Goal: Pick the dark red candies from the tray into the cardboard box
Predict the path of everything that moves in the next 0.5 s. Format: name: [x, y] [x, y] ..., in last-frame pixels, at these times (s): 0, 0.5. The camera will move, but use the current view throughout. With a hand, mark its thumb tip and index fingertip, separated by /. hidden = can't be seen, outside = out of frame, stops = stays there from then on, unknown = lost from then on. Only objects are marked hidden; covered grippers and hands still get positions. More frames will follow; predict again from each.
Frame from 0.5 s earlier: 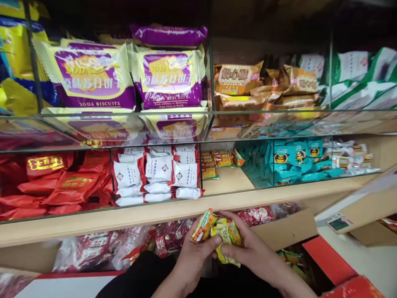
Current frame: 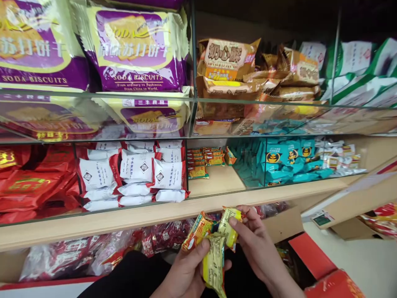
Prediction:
orange-yellow snack packet: [196, 232] [191, 225]
yellow snack packet: [215, 263] [211, 253]
left hand: [210, 241]/[214, 234] [205, 233]/[206, 223]
right hand: [233, 219]/[234, 212] [247, 213]/[245, 209]

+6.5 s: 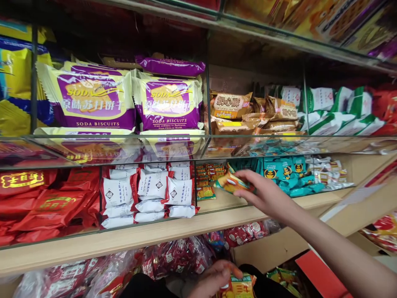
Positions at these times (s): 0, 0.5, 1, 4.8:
yellow-green snack packet: [231, 184] [206, 193] [202, 196] [202, 186]
orange-yellow snack packet: [239, 287] hidden hidden [207, 200]
right hand: [234, 198]/[226, 187] [210, 202]/[203, 188] [205, 200]/[203, 185] [265, 285]/[263, 280]

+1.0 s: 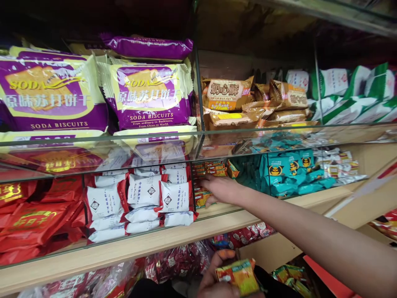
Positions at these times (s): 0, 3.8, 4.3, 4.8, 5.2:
yellow-green snack packet: [202, 197] [202, 187] [202, 187] [202, 187] hidden
yellow-green snack packet: hidden hidden hidden [316, 274] [252, 256]
right hand: [205, 202]/[202, 186] [272, 282]/[270, 276] unknown

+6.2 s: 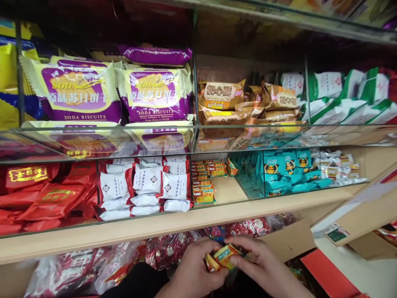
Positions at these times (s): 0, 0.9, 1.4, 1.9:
yellow-green snack packet: [227, 254] [220, 172] [220, 176] [220, 176]
orange-yellow snack packet: [213, 263] [213, 257] [214, 254] [237, 253]
right hand: [236, 261]/[227, 240] [221, 175]/[220, 169] [231, 205]/[231, 207] [239, 253]/[238, 245]

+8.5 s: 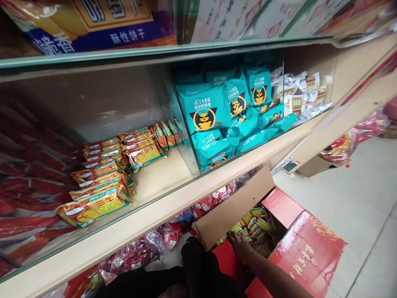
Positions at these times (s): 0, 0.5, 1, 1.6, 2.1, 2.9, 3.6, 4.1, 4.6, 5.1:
yellow-green snack packet: hidden hidden hidden outside outside outside [112, 189] hidden hidden hidden
orange snack packet with green edges: hidden hidden [252, 271] hidden hidden outside hidden hidden hidden hidden

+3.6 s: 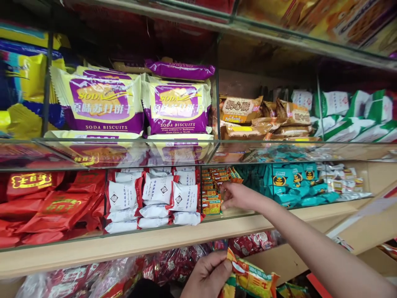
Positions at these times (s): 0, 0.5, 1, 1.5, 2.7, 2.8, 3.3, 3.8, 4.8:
orange snack packet with green edges: [253, 276] [254, 272] [256, 271] [255, 271] [251, 232] [246, 195] [230, 187] stops
orange snack packet with green edges: [228, 288] [231, 283] [235, 281] [238, 280] [226, 275] [221, 273] [233, 277] [231, 269] [252, 258]
left hand: [235, 260]/[244, 273] [237, 260]/[244, 274] [238, 259]/[245, 275] [239, 260]/[250, 275] [225, 241]/[233, 240] [224, 239]/[233, 243] [234, 249]/[240, 262] [223, 247]/[229, 238] [250, 272]/[240, 258]
right hand: [222, 208]/[220, 196] [221, 209]/[219, 201] [221, 206]/[220, 202] [220, 206]/[219, 201] [252, 222]/[240, 216] [249, 194]/[240, 190] [229, 191]/[222, 186] [234, 192]/[227, 185] [257, 266]/[247, 232]

